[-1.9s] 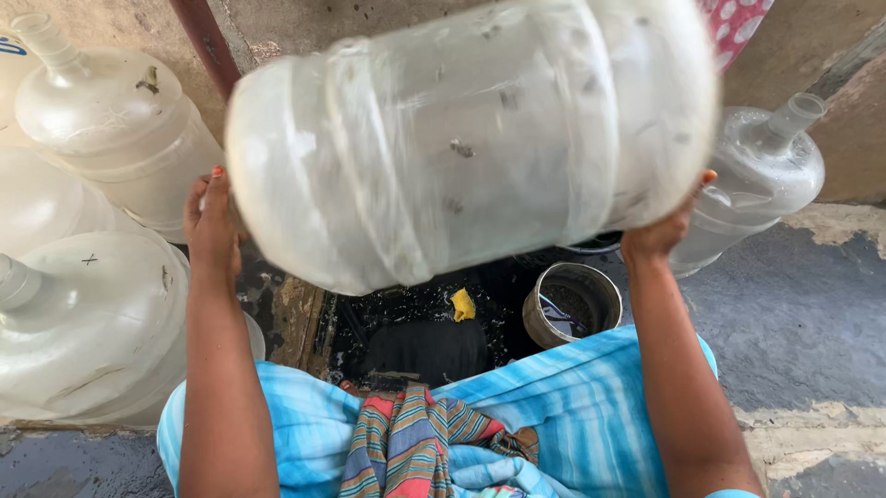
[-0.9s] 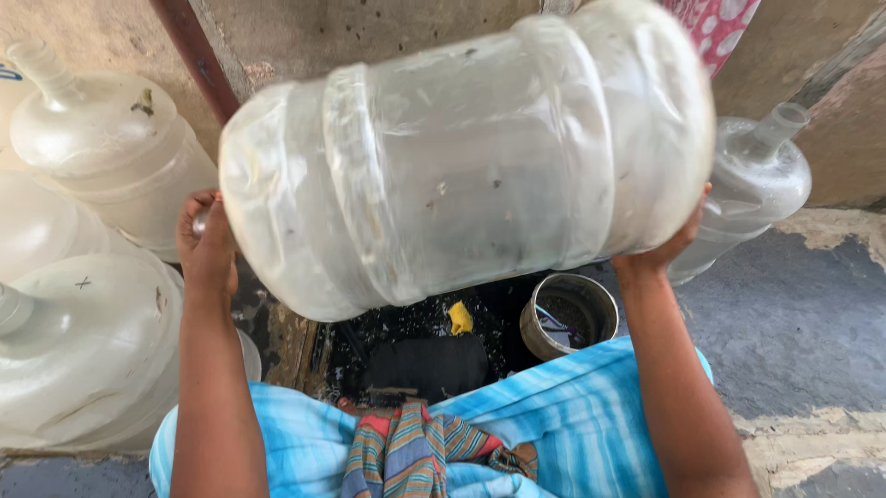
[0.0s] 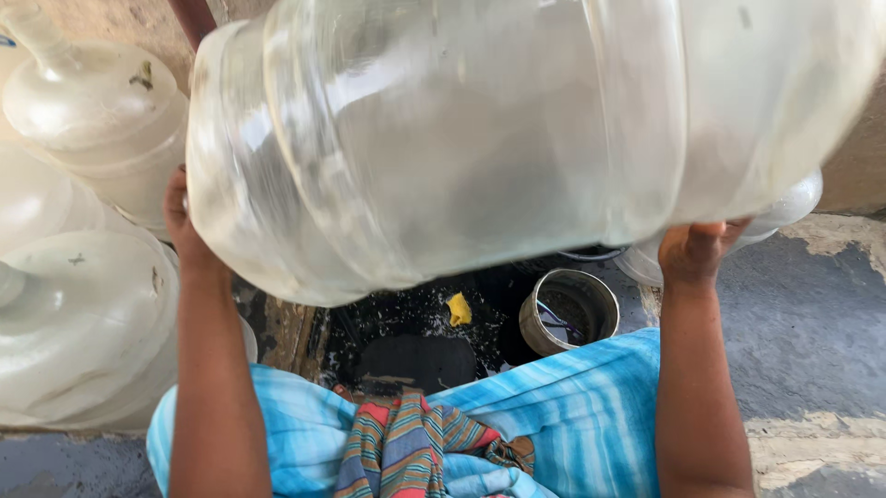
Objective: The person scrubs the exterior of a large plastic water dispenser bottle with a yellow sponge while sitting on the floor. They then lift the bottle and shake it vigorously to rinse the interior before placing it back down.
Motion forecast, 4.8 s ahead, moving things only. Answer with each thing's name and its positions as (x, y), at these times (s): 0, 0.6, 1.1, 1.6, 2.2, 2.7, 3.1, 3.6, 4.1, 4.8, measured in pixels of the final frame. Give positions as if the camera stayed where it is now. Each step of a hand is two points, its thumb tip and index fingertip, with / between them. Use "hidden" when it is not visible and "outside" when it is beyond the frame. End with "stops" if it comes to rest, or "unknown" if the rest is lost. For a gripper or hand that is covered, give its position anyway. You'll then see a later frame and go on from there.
large clear plastic water bottle: (512, 125) (454, 220) (493, 143) (448, 217) (496, 137) (432, 244) (499, 158) (426, 272) (481, 154) (437, 189)
left hand: (201, 176)/(206, 174) (258, 193)/(254, 206) (213, 176)/(206, 178) (263, 197)/(259, 202) (193, 158)/(201, 160) (240, 193)/(233, 220) (164, 168)/(157, 171) (255, 212)/(249, 238) (181, 172)/(175, 175) (238, 190)/(233, 192)
right hand: (704, 218)/(726, 152) (598, 186)/(625, 174) (698, 175)/(698, 160) (627, 181)/(621, 180) (693, 185)/(677, 151) (558, 204)/(574, 216) (692, 196)/(660, 148) (552, 209)/(565, 221) (666, 189)/(647, 157) (605, 182)/(607, 169)

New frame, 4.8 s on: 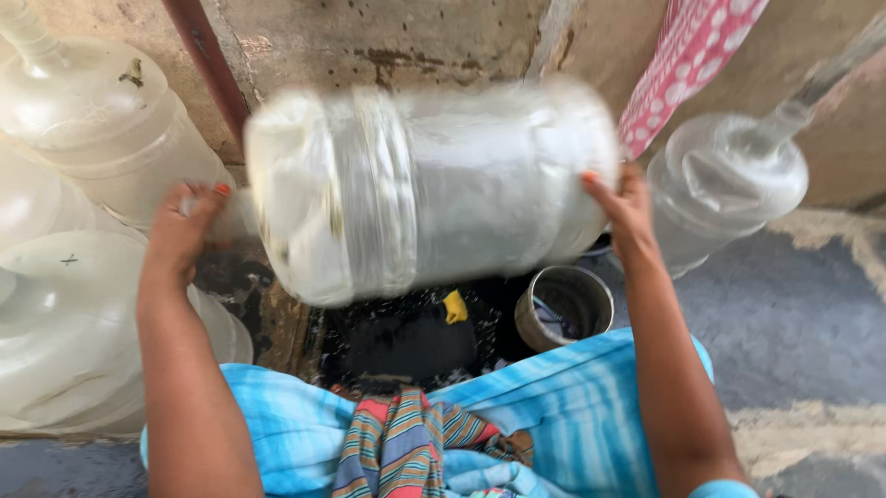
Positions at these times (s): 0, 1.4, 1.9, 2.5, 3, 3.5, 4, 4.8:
large clear plastic water bottle: (429, 187) (451, 144) (386, 248) (381, 266) (391, 136) (402, 238) (409, 125) (409, 131)
left hand: (227, 191)/(222, 194) (147, 168)/(171, 143) (234, 159)/(185, 134) (423, 208)/(393, 149) (171, 155)/(164, 146) (284, 189)/(264, 185) (245, 230)/(146, 133) (187, 184)/(171, 131)
right hand: (595, 177)/(597, 165) (673, 181)/(642, 139) (526, 227)/(494, 252) (401, 257)/(427, 192) (559, 105)/(590, 56) (560, 222)/(544, 256) (714, 137)/(656, 115) (665, 162)/(636, 161)

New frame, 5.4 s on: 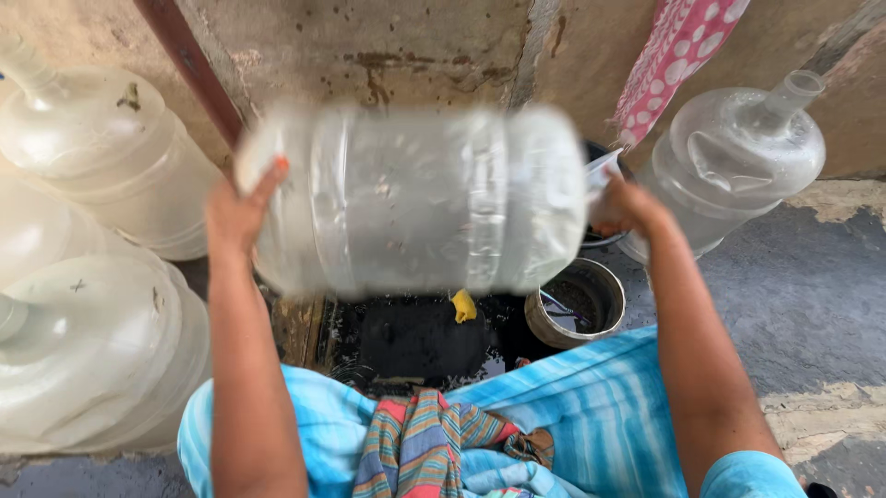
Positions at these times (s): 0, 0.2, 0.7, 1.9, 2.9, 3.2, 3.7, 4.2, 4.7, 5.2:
large clear plastic water bottle: (415, 201) (417, 239) (443, 104) (427, 218) (421, 228) (407, 151) (453, 117) (414, 182) (465, 117) (427, 176)
left hand: (285, 172)/(247, 173) (294, 193)/(269, 202) (274, 249)/(182, 152) (300, 202)/(271, 196) (296, 199)/(269, 202) (257, 193)/(232, 160) (307, 221)/(236, 133) (271, 185)/(250, 185) (277, 233)/(220, 139) (271, 183)/(261, 167)
right hand: (610, 176)/(599, 180) (585, 206)/(583, 210) (712, 110)/(677, 95) (625, 164)/(612, 214) (626, 184)/(600, 218) (661, 151)/(638, 150) (712, 126)/(662, 127) (613, 187)/(609, 165) (713, 132)/(668, 118) (632, 168)/(613, 208)

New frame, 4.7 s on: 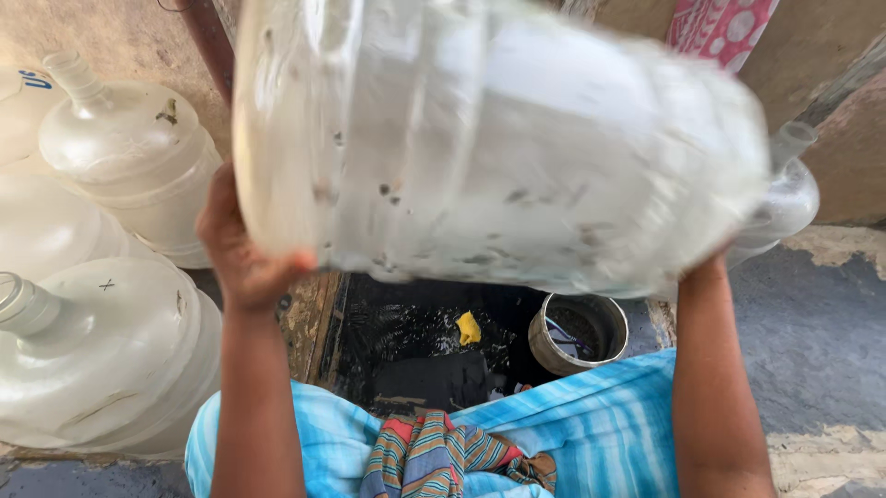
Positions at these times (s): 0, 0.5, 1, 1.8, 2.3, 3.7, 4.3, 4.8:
large clear plastic water bottle: (485, 149) (440, 201) (504, 149) (484, 132) (438, 276) (470, 123) (449, 236) (461, 132)
left hand: (308, 244)/(261, 154) (297, 198)/(286, 181) (359, 257)/(271, 160) (314, 279)/(180, 163) (332, 215)/(293, 225) (275, 257)/(208, 168) (340, 217)/(305, 217) (263, 237)/(223, 173)
right hand: (713, 179)/(671, 163) (635, 207)/(614, 244) (718, 182)/(664, 178) (748, 170)/(700, 148) (601, 232)/(601, 271) (771, 179)/(694, 159) (631, 205)/(614, 238) (715, 180)/(693, 163)

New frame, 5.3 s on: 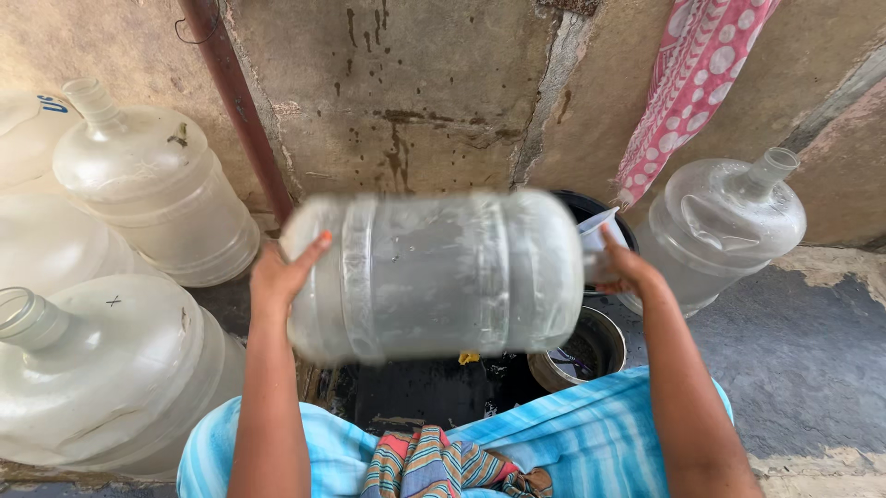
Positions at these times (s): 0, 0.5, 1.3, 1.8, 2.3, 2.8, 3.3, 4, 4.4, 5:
large clear plastic water bottle: (432, 277) (443, 152) (428, 230) (458, 173) (423, 242) (458, 175) (425, 238) (426, 246) (456, 184) (441, 285)
left hand: (329, 237)/(294, 247) (270, 263)/(209, 193) (284, 240)/(273, 235) (309, 277)/(247, 196) (287, 241)/(271, 225) (269, 291)/(239, 200) (286, 238)/(270, 239) (294, 241)/(274, 234) (270, 249)/(256, 217) (324, 251)/(301, 265)
right hand: (608, 225)/(598, 252) (690, 189)/(666, 173) (608, 241)/(604, 229) (692, 199)/(648, 193) (623, 218)/(610, 238) (679, 197)/(646, 186) (617, 213)/(606, 232) (622, 211)/(598, 234) (715, 202)/(688, 185) (622, 218)/(614, 246)

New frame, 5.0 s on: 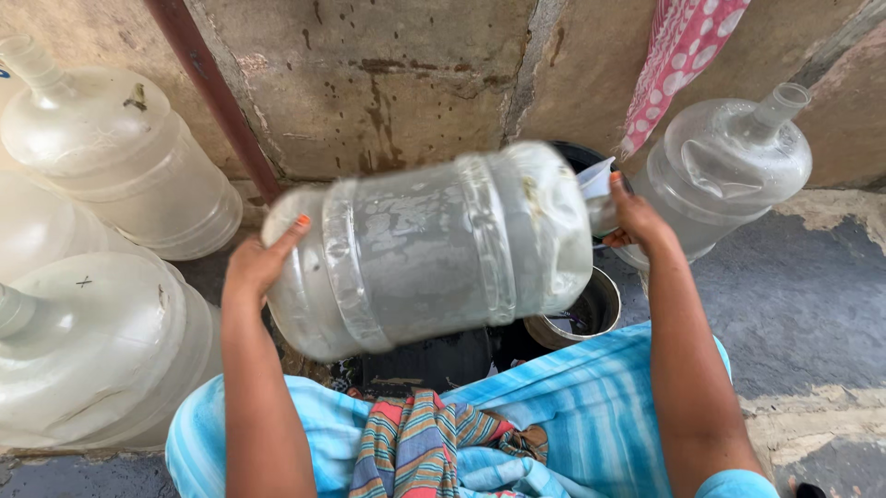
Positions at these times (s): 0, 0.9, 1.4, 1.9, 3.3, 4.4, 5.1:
large clear plastic water bottle: (429, 252) (429, 213) (429, 117) (422, 141) (410, 250) (426, 143) (420, 263)
left hand: (301, 221)/(278, 237) (289, 207)/(267, 205) (233, 264)/(164, 171) (289, 224)/(228, 178) (278, 232)/(244, 250) (253, 224)/(222, 179) (303, 222)/(263, 236)
right hand: (618, 172)/(609, 202) (645, 160)/(623, 177) (721, 145)/(663, 128) (664, 154)/(620, 174) (598, 188)/(595, 221) (674, 155)/(652, 156) (583, 205)/(582, 226)

